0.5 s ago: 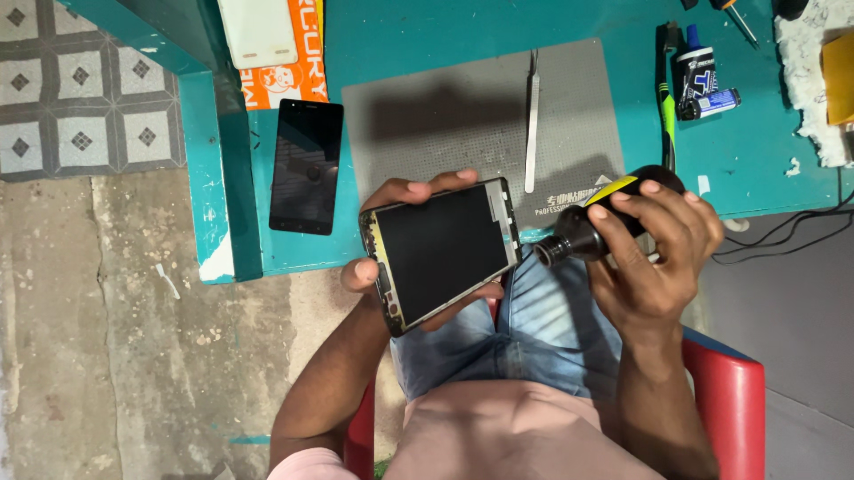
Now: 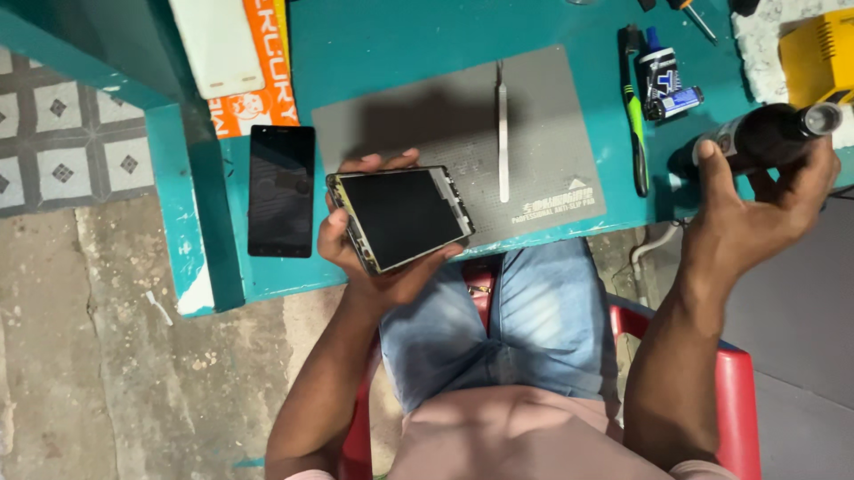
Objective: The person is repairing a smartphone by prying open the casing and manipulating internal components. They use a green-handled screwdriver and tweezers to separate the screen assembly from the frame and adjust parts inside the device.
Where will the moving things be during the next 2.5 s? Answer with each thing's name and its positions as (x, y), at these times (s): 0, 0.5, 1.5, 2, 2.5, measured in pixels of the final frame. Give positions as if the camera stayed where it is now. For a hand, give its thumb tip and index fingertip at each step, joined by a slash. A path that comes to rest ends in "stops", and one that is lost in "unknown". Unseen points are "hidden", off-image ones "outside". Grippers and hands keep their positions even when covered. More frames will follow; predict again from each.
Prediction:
opened smartphone with exposed display: (402, 216) (427, 202) (447, 194) stops
dark bottle with label: (763, 137) (721, 114) stops
silver tweezers: (503, 133) (503, 133) (661, 184) (588, 223) (575, 236)
left hand: (464, 253)/(343, 213) (476, 244)/(393, 183) (487, 232)/(424, 176) stops
right hand: (696, 163)/(786, 127) (641, 176)/(656, 169) (582, 186)/(591, 177) (549, 241)/(548, 209) (547, 249)/(549, 221)

